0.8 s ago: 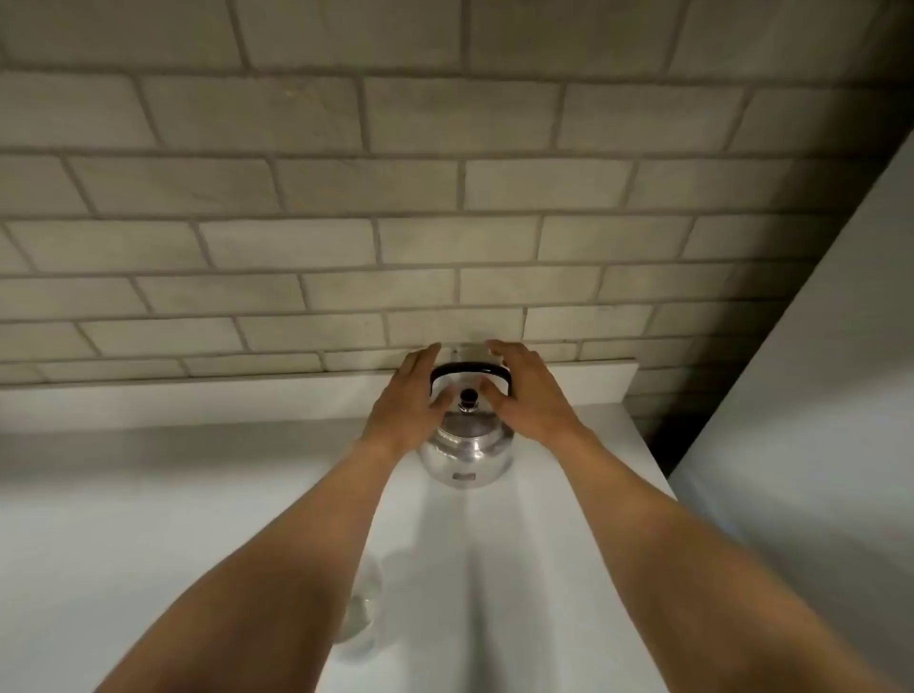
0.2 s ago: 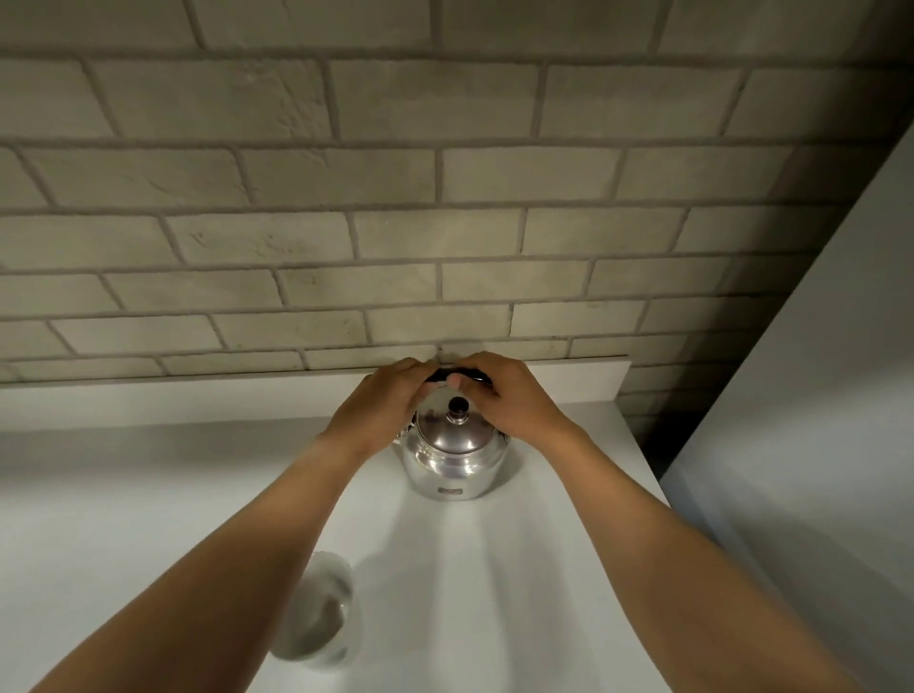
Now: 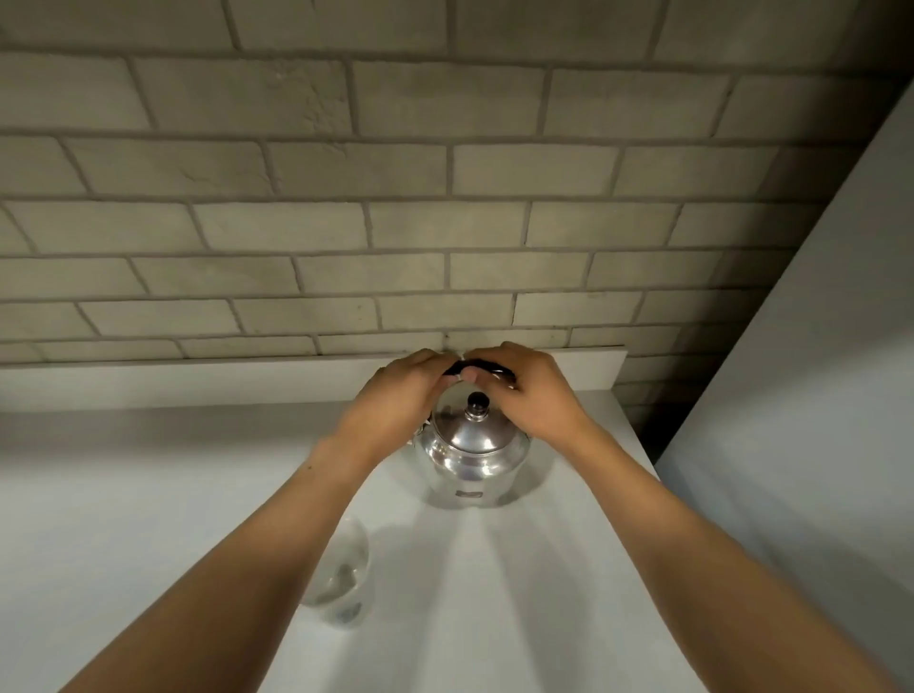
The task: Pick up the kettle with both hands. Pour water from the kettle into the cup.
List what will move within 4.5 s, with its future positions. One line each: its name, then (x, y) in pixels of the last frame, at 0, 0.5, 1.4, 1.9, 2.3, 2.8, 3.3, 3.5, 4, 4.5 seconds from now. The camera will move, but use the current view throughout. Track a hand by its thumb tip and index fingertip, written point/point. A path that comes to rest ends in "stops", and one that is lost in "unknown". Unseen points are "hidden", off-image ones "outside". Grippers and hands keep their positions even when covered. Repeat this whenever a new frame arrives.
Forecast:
silver kettle with black handle: (474, 440) (501, 546) (474, 561) (475, 548) (480, 530) (487, 524) stops
left hand: (450, 373)/(458, 362) (476, 561)/(466, 524) (474, 590)/(434, 509) (463, 568)/(423, 495) (465, 547)/(421, 485) (467, 542)/(423, 484) (461, 541)/(419, 480) (461, 542)/(421, 482) (454, 544)/(419, 482) (445, 550)/(415, 484)
right hand: (468, 368)/(458, 359) (479, 452)/(481, 444) (385, 484)/(403, 452) (338, 490)/(365, 452) (326, 484)/(352, 446) (316, 486)/(346, 451) (308, 488)/(345, 449) (306, 487)/(350, 449) (305, 478)/(350, 437) (299, 484)/(339, 439)

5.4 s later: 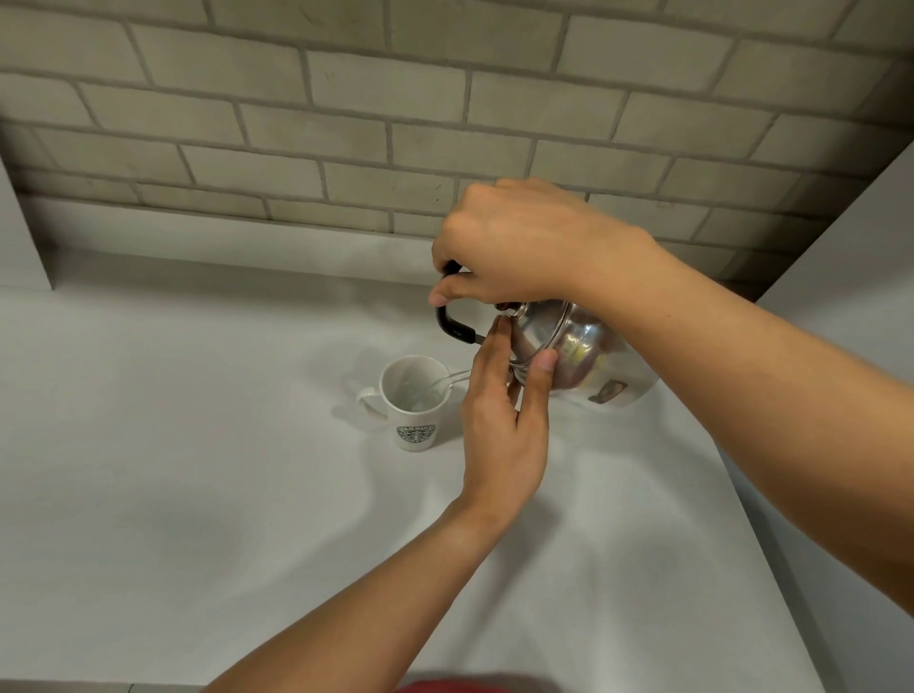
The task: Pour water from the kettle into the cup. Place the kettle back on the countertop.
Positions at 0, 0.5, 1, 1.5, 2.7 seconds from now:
silver kettle with black handle: (571, 339) (563, 346) (550, 363) (556, 381) (502, 289)
left hand: (544, 346)/(508, 312) (536, 354)/(503, 319) (548, 377)/(513, 328) (520, 306)/(509, 250) (477, 239)/(495, 228)
right hand: (422, 290)/(454, 269) (424, 294)/(455, 274) (475, 282)/(487, 269) (552, 290)/(557, 280) (544, 254)/(534, 250)

